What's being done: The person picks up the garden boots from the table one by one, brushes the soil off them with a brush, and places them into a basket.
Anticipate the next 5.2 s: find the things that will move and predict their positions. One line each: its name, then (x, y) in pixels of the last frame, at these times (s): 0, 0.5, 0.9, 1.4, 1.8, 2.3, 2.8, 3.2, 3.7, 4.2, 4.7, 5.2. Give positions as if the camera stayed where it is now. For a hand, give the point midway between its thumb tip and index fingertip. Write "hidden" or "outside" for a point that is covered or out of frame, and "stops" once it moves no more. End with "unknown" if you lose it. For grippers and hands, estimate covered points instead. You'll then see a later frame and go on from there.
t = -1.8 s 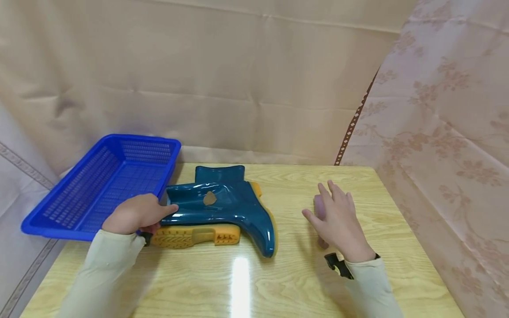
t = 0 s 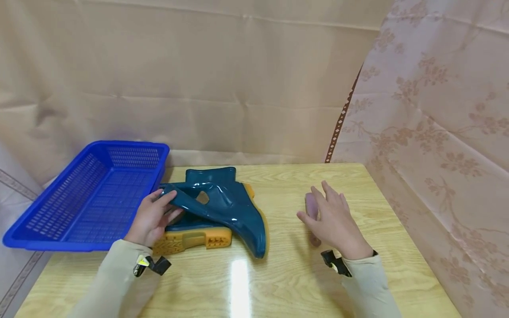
teal rubber boot with yellow sole: (220, 206) (237, 192) (253, 195) (255, 197) (257, 195) (259, 191) (250, 161) (249, 176) (252, 183) (250, 176) (244, 184) (244, 185)
pink cleaning brush: (312, 209) (312, 209) (312, 209) (312, 209) (313, 214) (317, 204) (320, 195) (296, 200) (292, 197) (293, 184) (288, 178) (279, 182)
left hand: (168, 190) (198, 156) (238, 162) (247, 178) (251, 176) (252, 170) (234, 136) (232, 148) (239, 168) (233, 165) (227, 175) (228, 176)

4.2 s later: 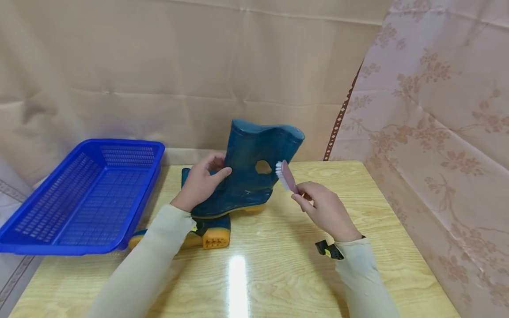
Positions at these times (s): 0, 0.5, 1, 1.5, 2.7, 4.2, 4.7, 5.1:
teal rubber boot with yellow sole: (248, 176) (242, 184) stops
pink cleaning brush: (293, 184) (287, 178) (278, 182) (274, 183) (272, 182) (264, 189) (271, 191) (270, 189)
left hand: (231, 165) (225, 174) stops
right hand: (294, 195) (292, 189) (288, 190) (285, 191) (282, 190) (277, 195) (281, 196) (281, 199)

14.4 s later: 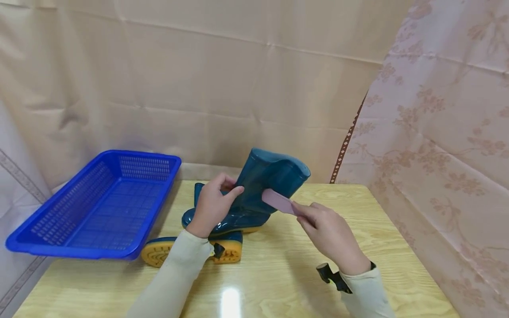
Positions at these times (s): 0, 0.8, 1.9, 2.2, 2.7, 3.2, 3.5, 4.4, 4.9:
pink cleaning brush: (288, 206) (287, 201) (290, 212) (293, 196) (289, 195) (284, 206) (288, 195) (290, 206) (290, 198)

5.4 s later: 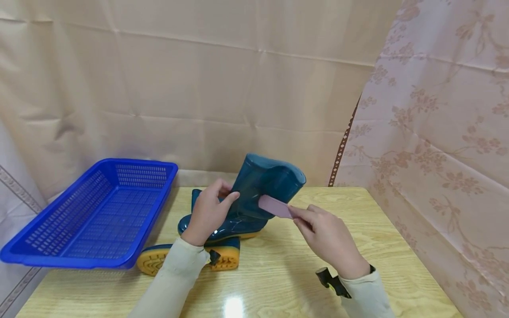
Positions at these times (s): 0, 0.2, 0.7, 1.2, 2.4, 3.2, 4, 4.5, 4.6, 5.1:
pink cleaning brush: (285, 210) (286, 211) (284, 200) (284, 210) (285, 210) (284, 203) (282, 211) (283, 214) (283, 214) (280, 202)

